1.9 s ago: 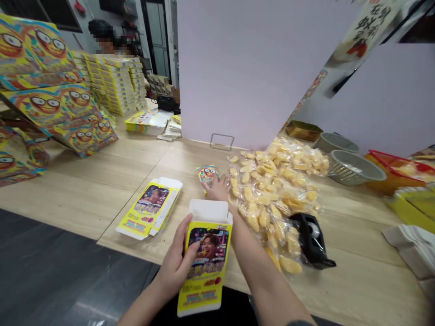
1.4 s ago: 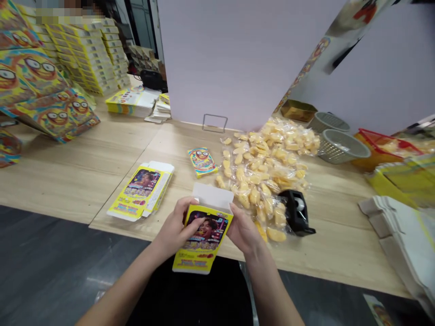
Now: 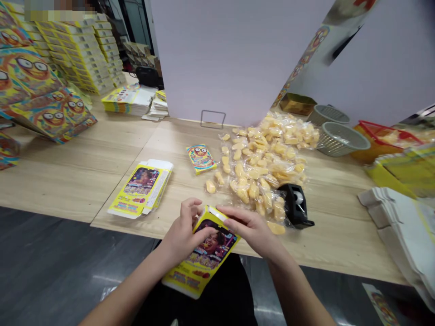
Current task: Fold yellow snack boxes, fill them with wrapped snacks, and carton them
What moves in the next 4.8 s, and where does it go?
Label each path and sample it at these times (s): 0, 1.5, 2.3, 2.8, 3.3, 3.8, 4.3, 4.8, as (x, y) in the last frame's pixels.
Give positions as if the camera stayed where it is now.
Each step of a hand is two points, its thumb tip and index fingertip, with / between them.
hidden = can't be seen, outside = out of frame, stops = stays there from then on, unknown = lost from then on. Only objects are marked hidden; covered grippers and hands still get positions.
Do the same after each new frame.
colorful yellow snack box: (202, 253) (240, 222) (242, 232) (247, 236) (246, 210) (227, 212) (225, 221) (194, 223)
left hand: (211, 227)/(201, 204) (216, 207)/(211, 199) (217, 214)/(214, 205) (221, 218)/(219, 209) (217, 213)/(223, 208) (209, 221)/(221, 217) (210, 218)/(207, 205) (187, 224)/(191, 196)
right hand: (223, 220)/(215, 207) (302, 217)/(316, 211) (318, 212)/(315, 216) (322, 215)/(320, 217) (311, 225)/(306, 225) (232, 212)/(243, 188) (228, 211)/(241, 190) (203, 239)/(196, 232)

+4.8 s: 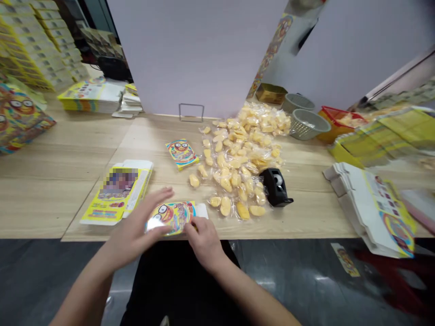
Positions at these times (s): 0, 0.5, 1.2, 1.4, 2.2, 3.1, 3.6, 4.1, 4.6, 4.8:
colorful yellow snack box: (174, 218) (180, 216) (173, 215) (173, 215) (173, 215) (168, 216) (168, 216) (167, 216) (164, 213) (167, 212)
wrapped yellow snack: (226, 206) (227, 207) (249, 201) (243, 200) hidden (203, 216) (190, 224) (190, 224) hidden hidden
wrapped yellow snack: (215, 201) (215, 201) (212, 191) (212, 192) (210, 195) (214, 203) (212, 211) (195, 207) hidden hidden
left hand: (169, 221)/(171, 193) (184, 233)/(184, 204) (218, 194)/(219, 189) unknown
right hand: (189, 232)/(182, 227) (223, 210)/(232, 195) (236, 198)/(233, 201) (231, 196)/(228, 203) (206, 198)/(216, 186) (201, 223)/(203, 217) (212, 214)/(210, 202) (201, 216)/(200, 202) (186, 204)/(177, 205) (237, 214)/(228, 207)

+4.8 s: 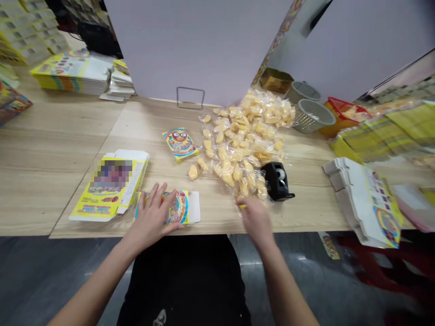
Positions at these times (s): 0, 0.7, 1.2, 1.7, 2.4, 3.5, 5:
colorful yellow snack box: (164, 207) (166, 208) (166, 208) (174, 210) (173, 209) (195, 207) (215, 192)
wrapped yellow snack: (242, 205) (222, 204) (223, 206) (205, 213) hidden hidden hidden
wrapped yellow snack: (256, 206) (249, 209) (226, 205) (202, 201) hidden hidden hidden
left hand: (179, 217)/(178, 193) (228, 223)/(222, 206) (218, 212)/(220, 205) (182, 225)/(184, 193) (185, 225)/(187, 193) (182, 203)/(176, 190) (195, 197)/(204, 192)
right hand: (238, 209)/(229, 202) (250, 213)/(253, 207) (247, 203)/(249, 190) (208, 216)/(202, 202) (196, 204)/(189, 201) (212, 212)/(194, 203) (295, 185)/(291, 186)

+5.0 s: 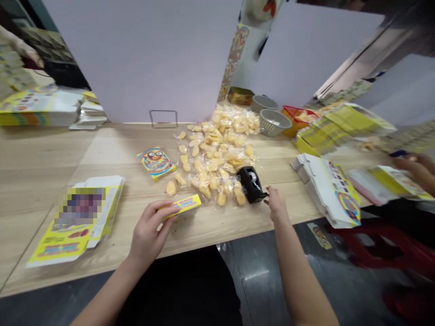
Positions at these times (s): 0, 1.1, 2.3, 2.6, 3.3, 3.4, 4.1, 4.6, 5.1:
colorful yellow snack box: (181, 208) (187, 206) (168, 168) (155, 163) stops
colorful yellow snack box: (75, 220) (75, 220) (75, 220) (69, 222) (174, 229) (170, 239) (176, 256) (169, 265) (167, 262)
left hand: (168, 216)/(175, 209) (170, 219)/(173, 216) (110, 223)/(102, 209) (85, 233)/(88, 210) (160, 243)/(168, 235) (162, 270)/(173, 233) (167, 231)/(160, 208) (166, 232)/(164, 216) (173, 234)/(162, 214)
right hand: (265, 188)/(263, 189) (190, 214)/(201, 189) (174, 166)/(173, 167) (159, 169)/(159, 168) (180, 226)/(191, 215) (170, 241)/(182, 233) (189, 226)/(192, 213) (192, 220)/(183, 208) (183, 228)/(175, 216)

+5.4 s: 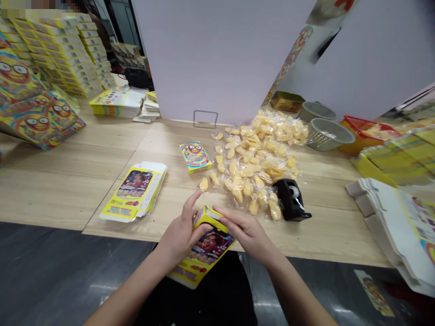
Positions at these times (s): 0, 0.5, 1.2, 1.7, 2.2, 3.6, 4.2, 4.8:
colorful yellow snack box: (203, 246) (209, 250) (209, 213) (205, 212) (213, 201) (213, 244) (193, 222) (192, 217)
wrapped yellow snack: hidden hidden hidden hidden hidden hidden (254, 207) (264, 212)
left hand: (208, 223)/(202, 195) (213, 219)/(216, 212) (200, 202)/(202, 192) (200, 201)/(199, 194) (203, 202)/(199, 195) (204, 215)/(199, 196) (187, 220)/(191, 200) (195, 238)/(197, 203)
right hand: (223, 220)/(212, 207) (235, 230)/(230, 221) (304, 203)/(304, 207) (310, 206)/(310, 210) (312, 218)/(307, 220) (218, 213)/(209, 204) (192, 244)/(185, 229) (256, 212)/(255, 204)

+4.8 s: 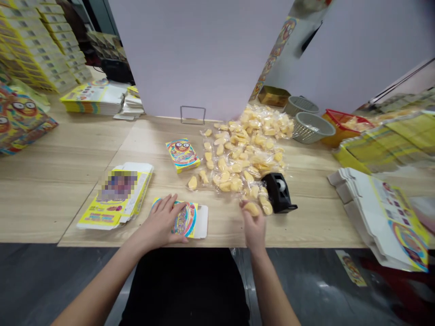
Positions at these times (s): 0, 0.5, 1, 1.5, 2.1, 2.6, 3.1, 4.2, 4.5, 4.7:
wrapped yellow snack: (252, 209) (222, 213) (196, 217) hidden hidden hidden hidden hidden hidden hidden
wrapped yellow snack: hidden (234, 198) (218, 214) (209, 231) hidden hidden hidden hidden hidden hidden
wrapped yellow snack: hidden hidden (224, 195) (224, 195) (224, 195) (218, 217) (214, 222) (198, 223) (200, 226) hidden
wrapped yellow snack: hidden hidden hidden hidden hidden hidden (217, 204) (200, 209) (200, 210) hidden
right hand: (245, 209)/(244, 201) (231, 199)/(230, 191) (208, 225)/(208, 204) (210, 235)/(204, 225) (201, 222)/(191, 216) (220, 214)/(223, 205) (211, 222)/(219, 202) (199, 222)/(195, 215) (209, 218)/(207, 210) (201, 216)/(196, 212)

